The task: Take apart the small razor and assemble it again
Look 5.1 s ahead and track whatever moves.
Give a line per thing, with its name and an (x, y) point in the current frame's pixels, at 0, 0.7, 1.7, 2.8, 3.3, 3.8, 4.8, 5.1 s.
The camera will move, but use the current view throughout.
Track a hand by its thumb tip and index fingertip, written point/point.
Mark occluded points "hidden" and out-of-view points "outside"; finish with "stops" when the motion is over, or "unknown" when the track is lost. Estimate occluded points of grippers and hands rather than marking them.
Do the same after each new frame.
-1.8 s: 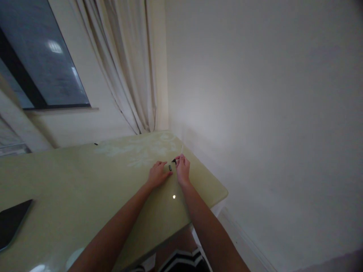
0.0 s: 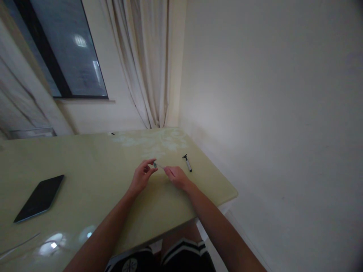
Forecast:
black and silver razor handle: (188, 163) (188, 163) (188, 163) (188, 163) (188, 163) (188, 163) (179, 160) (150, 164)
green-edged razor cartridge: (155, 165) (154, 165) (154, 164) (160, 171) (178, 164) (179, 164) (139, 170) (137, 170)
dark razor cartridge: (184, 156) (184, 156) (184, 156) (184, 156) (184, 156) (184, 156) (177, 155) (148, 160)
white toothbrush with dark bristles: (163, 168) (163, 170) (163, 170) (195, 154) (197, 161) (195, 162) (198, 165) (198, 165)
left hand: (156, 168)/(156, 160) (156, 168)/(155, 160) (156, 167)/(155, 159) (161, 173)/(161, 167) (180, 167)/(178, 163) (179, 166)/(177, 161) (139, 172)/(138, 169) (138, 172)/(138, 169)
right hand: (164, 168)/(165, 177) (163, 170)/(164, 176) (164, 169)/(166, 175) (194, 154)/(193, 156) (197, 163)/(195, 163) (196, 164)/(196, 162) (179, 161)/(178, 159) (151, 166)/(150, 164)

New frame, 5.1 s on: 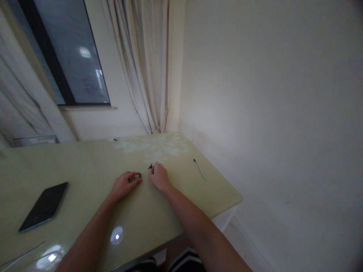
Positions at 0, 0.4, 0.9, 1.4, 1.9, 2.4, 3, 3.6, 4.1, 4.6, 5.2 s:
black and silver razor handle: (153, 170) (150, 176) (150, 176) (150, 176) (150, 176) (154, 169) (166, 176) (168, 177) (181, 163) (194, 161) (183, 165)
dark razor cartridge: (150, 165) (148, 166) (148, 166) (148, 166) (148, 166) (155, 158) (157, 168) (158, 170) (169, 174) (186, 169) (186, 169)
white toothbrush with dark bristles: (200, 169) (200, 169) (172, 175) (162, 176) (163, 171) stops
left hand: (140, 178)/(140, 175) (140, 178)/(140, 174) (140, 178)/(139, 175) (140, 178)/(137, 174) (138, 167)/(139, 174) (155, 175)/(152, 180) (157, 170)/(157, 166) (159, 172)/(158, 165) (172, 176)/(169, 170) (186, 171)/(183, 169) (138, 179)/(136, 174)
right hand: (153, 172)/(153, 170) (176, 165)/(178, 163) (172, 173)/(170, 168) (157, 172)/(160, 169) (173, 163)/(171, 168) (165, 165)/(163, 171) (161, 172)/(159, 174) (163, 169)/(161, 176) (181, 154)/(175, 160) (196, 152)/(190, 157) (182, 156)/(178, 161)

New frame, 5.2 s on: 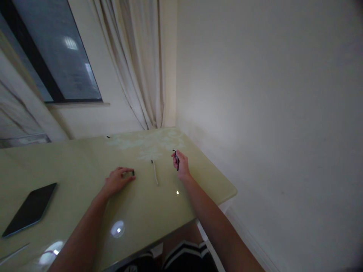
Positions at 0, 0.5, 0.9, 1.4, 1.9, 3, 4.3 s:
black and silver razor handle: (177, 160) (166, 166) (165, 165) (162, 166) (163, 173) (162, 177) (162, 171)
green-edged razor cartridge: (133, 173) (155, 171) (156, 170) (155, 172) (154, 174) (153, 178) (152, 171)
left hand: (133, 176)/(131, 171) (157, 173)/(157, 164) (158, 175)/(156, 163) (157, 175)/(157, 163) (156, 172)/(157, 174) (153, 171)/(157, 176) (151, 172)/(156, 168)
right hand: (176, 151)/(172, 157) (156, 170)/(155, 169) (156, 168)/(157, 168) (156, 170)/(155, 170) (158, 175)/(154, 171) (156, 176)/(153, 172) (153, 175)/(157, 166)

